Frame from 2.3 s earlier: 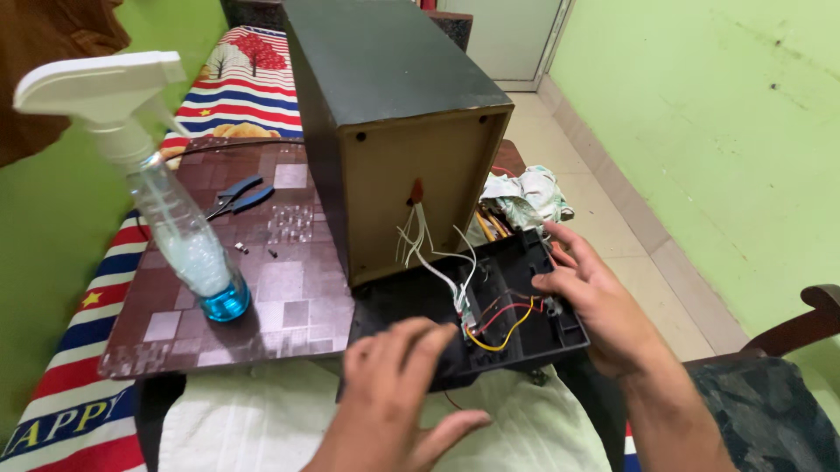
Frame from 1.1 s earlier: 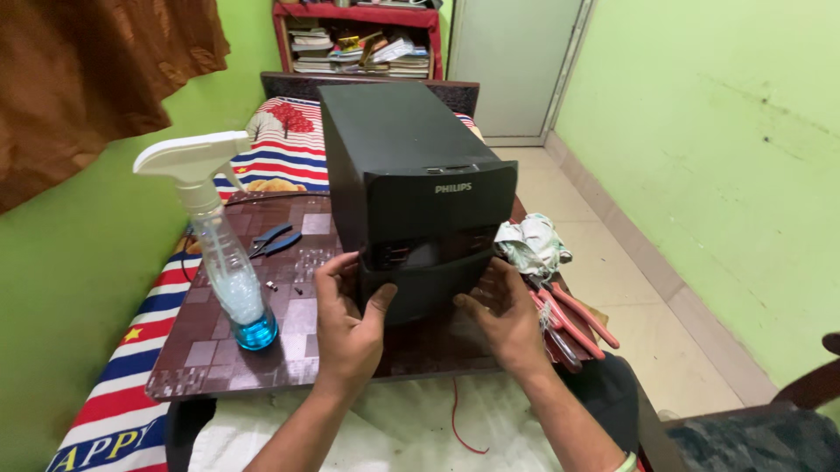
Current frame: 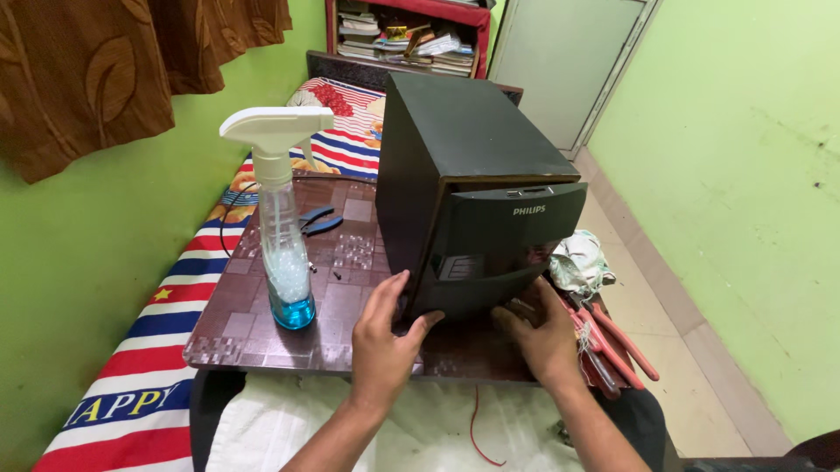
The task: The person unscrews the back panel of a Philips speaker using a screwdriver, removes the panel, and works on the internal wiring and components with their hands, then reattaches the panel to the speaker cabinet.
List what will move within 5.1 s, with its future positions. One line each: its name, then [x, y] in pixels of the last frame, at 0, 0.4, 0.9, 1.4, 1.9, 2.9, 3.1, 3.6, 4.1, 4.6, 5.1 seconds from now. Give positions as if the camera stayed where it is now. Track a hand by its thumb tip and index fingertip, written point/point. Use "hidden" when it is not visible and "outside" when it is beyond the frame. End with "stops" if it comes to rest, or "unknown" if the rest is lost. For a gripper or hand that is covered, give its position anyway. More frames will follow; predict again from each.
black Philips speaker panel: [492, 256] [492, 252] [486, 252] [474, 251] [478, 249] [469, 243] [467, 247] [461, 250] stops
black wooden speaker cabinet: [453, 164] [453, 164] [453, 164] [460, 160] [467, 159] [460, 156] [457, 158] [477, 162] [478, 162] [485, 160] [486, 155]
left hand: [433, 316]/[403, 269] [442, 318]/[397, 253] [463, 281]/[409, 157] [455, 249]/[441, 151] [459, 243]/[454, 164] [480, 220]/[427, 142] [471, 232]/[424, 138] [458, 221]/[427, 142] [460, 215]/[433, 151] [474, 222]/[453, 143] [476, 225]/[501, 171]
right hand: [501, 312]/[522, 275] [497, 308]/[510, 290] [497, 302]/[506, 268] [488, 297]/[501, 263] [508, 275]/[539, 263] [501, 205]/[510, 139] [501, 213]/[513, 149] [512, 195]/[522, 160] [500, 218]/[520, 163] [512, 228]/[543, 233] [487, 277]/[523, 289]

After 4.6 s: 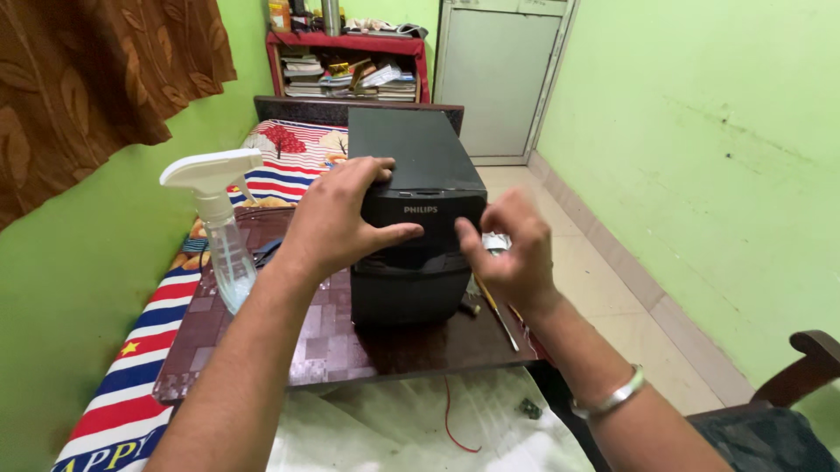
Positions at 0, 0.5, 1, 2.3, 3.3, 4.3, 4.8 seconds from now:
dark blue screwdriver: [469, 305] [469, 305] [469, 305] [469, 305] [496, 274] [448, 128] [442, 117]
left hand: [417, 230]/[388, 163] [421, 232]/[435, 181] [432, 225]/[445, 180] [393, 243]/[355, 181] [399, 239]/[378, 175] [412, 225]/[382, 182] [397, 216]/[378, 184]
right hand: [453, 231]/[480, 231] [438, 278]/[471, 284] [446, 245]/[467, 262] [418, 212]/[450, 150] [488, 280]/[493, 272] [437, 137]/[451, 114] [436, 125]/[441, 100]

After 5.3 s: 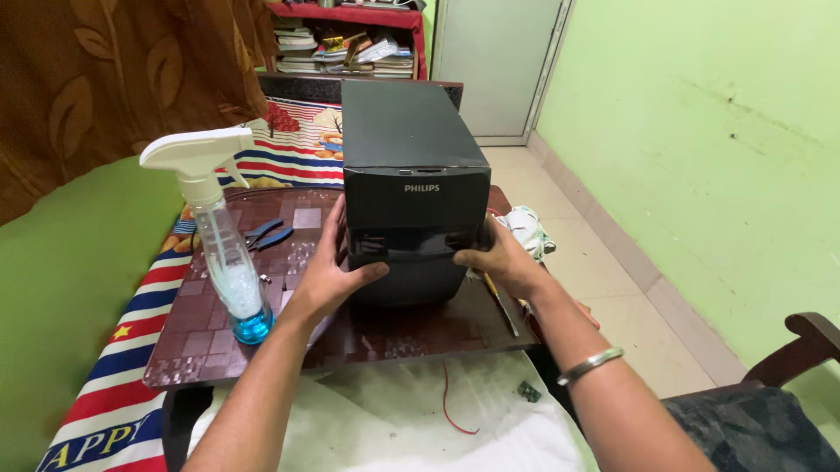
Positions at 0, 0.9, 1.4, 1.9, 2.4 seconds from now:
left hand: [388, 272]/[344, 192] [381, 282]/[335, 204] [375, 320]/[342, 232] [388, 288]/[339, 212] [389, 216]/[356, 137]
right hand: [448, 256]/[449, 215] [466, 252]/[468, 236] [429, 311]/[429, 259] [458, 279]/[454, 228] [457, 215]/[469, 138]

